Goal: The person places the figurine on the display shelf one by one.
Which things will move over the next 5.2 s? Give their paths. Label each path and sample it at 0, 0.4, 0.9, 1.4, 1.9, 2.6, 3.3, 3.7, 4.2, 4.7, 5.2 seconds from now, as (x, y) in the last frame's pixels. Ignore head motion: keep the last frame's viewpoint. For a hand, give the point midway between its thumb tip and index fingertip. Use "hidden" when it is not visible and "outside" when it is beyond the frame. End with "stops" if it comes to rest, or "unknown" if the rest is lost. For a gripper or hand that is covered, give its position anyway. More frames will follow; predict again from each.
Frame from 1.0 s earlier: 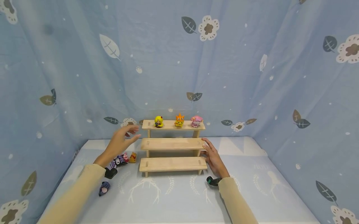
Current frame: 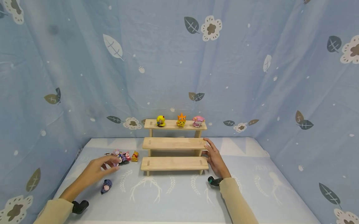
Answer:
purple figurine with black pointed ears: (122, 159) (122, 159) (122, 159) (121, 161) (120, 162) (117, 163) (119, 156) (121, 154) (124, 152) (129, 151) (132, 148)
left hand: (117, 164) (114, 162) (116, 157) (118, 160) (120, 163) (117, 164) (119, 158) (120, 156) (124, 153) (129, 152) (132, 150)

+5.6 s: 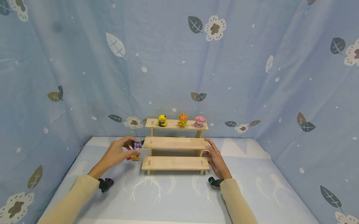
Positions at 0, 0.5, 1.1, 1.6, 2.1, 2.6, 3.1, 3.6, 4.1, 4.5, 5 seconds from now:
purple figurine with black pointed ears: (138, 146) (143, 144) (151, 140) (162, 138) (175, 138) (186, 139) (192, 139) (194, 139) (196, 138) stops
left hand: (137, 147) (143, 145) (151, 141) (162, 139) (174, 139) (185, 140) (191, 140) (193, 139) (196, 138) stops

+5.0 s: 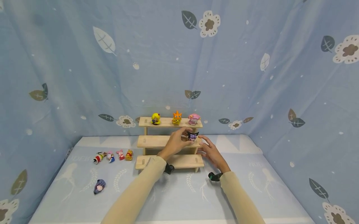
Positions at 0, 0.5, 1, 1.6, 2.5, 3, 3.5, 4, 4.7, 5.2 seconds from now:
blue-gray donkey figurine: (100, 186) (100, 186) (100, 186) (100, 186) (100, 186) (101, 184) (102, 184) (101, 178) (103, 170) (104, 166)
left hand: (191, 137) (181, 137) (158, 142) (136, 155) (105, 181) (101, 183) (102, 185) (103, 179) (102, 169) (103, 164)

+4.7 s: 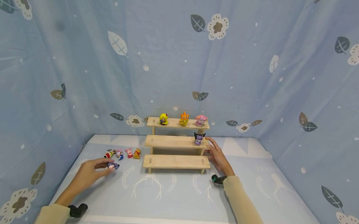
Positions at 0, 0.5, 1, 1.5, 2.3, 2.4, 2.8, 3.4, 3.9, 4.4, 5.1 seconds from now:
blue-gray donkey figurine: (113, 166) (113, 162) (118, 158) (126, 152) (136, 147) (139, 145) (147, 143) (160, 139) (173, 139) (180, 138) (184, 138)
left hand: (112, 165) (113, 161) (117, 157) (125, 152) (137, 146) (140, 145) (147, 142) (161, 138) (173, 138) (181, 138) (184, 139)

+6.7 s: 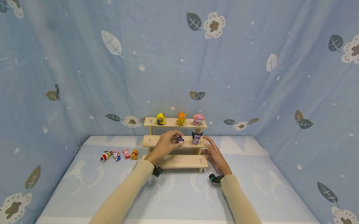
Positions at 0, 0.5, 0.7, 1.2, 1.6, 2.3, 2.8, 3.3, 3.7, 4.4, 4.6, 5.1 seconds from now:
left hand: (181, 140) (175, 140) (167, 139) (145, 140) (127, 142) (107, 148) (108, 155) (106, 152) (108, 154) (111, 157) (111, 155) (111, 151)

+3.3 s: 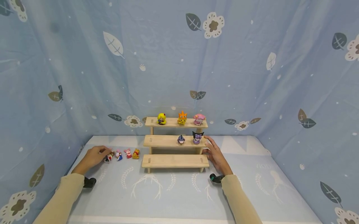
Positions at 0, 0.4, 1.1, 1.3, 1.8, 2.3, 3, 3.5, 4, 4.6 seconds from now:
red, white and yellow figurine: (109, 157) (112, 158) (112, 157) (112, 154) (112, 152) (119, 149) (128, 146) (133, 143) (142, 140) (154, 138)
left hand: (108, 151) (110, 153) (113, 157) (113, 155) (113, 151) (119, 146) (130, 142) (135, 141) (143, 139) (156, 136)

